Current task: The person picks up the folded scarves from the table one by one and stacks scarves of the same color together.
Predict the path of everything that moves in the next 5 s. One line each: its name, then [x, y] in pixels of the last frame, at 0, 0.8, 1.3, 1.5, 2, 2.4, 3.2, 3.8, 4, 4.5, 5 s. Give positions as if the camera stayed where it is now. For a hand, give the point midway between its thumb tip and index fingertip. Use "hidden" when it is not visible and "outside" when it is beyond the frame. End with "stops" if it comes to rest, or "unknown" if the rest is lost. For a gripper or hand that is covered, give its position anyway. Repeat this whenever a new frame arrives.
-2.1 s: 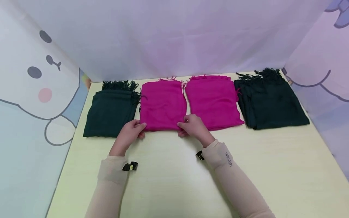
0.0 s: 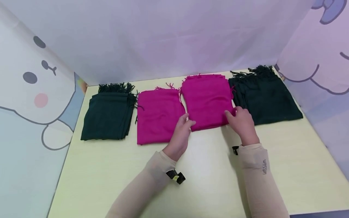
folded magenta fringed scarf: [208, 102] [208, 102] [208, 101] [207, 102] [206, 100] [207, 100] [208, 100] [211, 100] [210, 99] [202, 95] [186, 87]
left hand: [192, 117] [197, 113] [196, 113] [195, 111] [196, 109] [192, 105] [190, 100] [190, 99] [188, 98] [176, 96] [160, 88]
right hand: [232, 110] [226, 116] [225, 115] [224, 116] [223, 109] [224, 106] [229, 98] [234, 95] [233, 94] [227, 89] [208, 82]

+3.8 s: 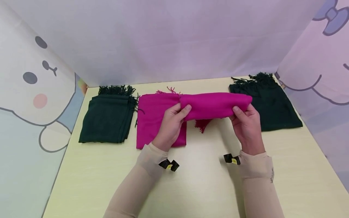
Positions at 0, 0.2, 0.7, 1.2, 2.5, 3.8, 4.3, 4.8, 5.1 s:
folded magenta fringed scarf: [214, 106] [213, 105] [205, 101] [189, 93] [164, 87] [161, 117] stops
left hand: [192, 105] [190, 103] [179, 102] [164, 93] [141, 83] [139, 132] [140, 139] [145, 141] [146, 143]
right hand: [237, 102] [236, 101] [230, 96] [212, 88] [183, 82] [177, 130] [182, 129] [176, 134] [176, 135]

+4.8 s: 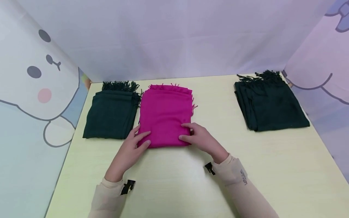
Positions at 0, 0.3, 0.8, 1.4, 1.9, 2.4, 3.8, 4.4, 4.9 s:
folded dark green fringed scarf: [271, 104] [271, 104] [271, 104] [271, 104] [271, 104] [271, 104] [269, 108] [270, 115] [267, 112]
left hand: [149, 138] [150, 140] [149, 140] [172, 128] [223, 132] [245, 128] [254, 137] [253, 146] [239, 149]
right hand: [180, 132] [180, 133] [181, 132] [203, 122] [270, 113] [309, 120] [303, 126] [313, 133] [296, 120]

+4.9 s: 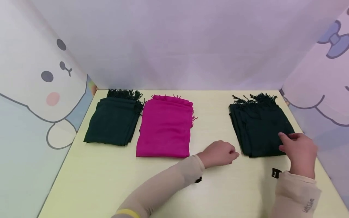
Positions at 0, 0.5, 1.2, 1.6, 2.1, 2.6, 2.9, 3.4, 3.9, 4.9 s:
left hand: [236, 160] [200, 140] [143, 126] [116, 126] [81, 130] [89, 129] [93, 131] [91, 128] [90, 126] unknown
right hand: [292, 135] [251, 123] [189, 122] [155, 132] [127, 135] [127, 132] [125, 133] [123, 136] [125, 130] [121, 127]

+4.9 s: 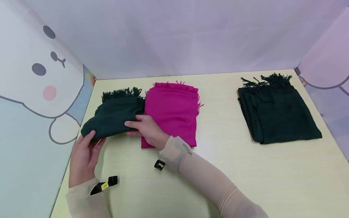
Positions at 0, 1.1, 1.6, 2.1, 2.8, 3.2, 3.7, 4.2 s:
folded dark green fringed scarf: [114, 115] [101, 117] [125, 110] [144, 105] [172, 99] [185, 97] [209, 93] [228, 93]
right hand: [122, 121] [126, 110] [149, 104] [167, 99] [194, 94] [206, 92] [230, 88] [249, 88]

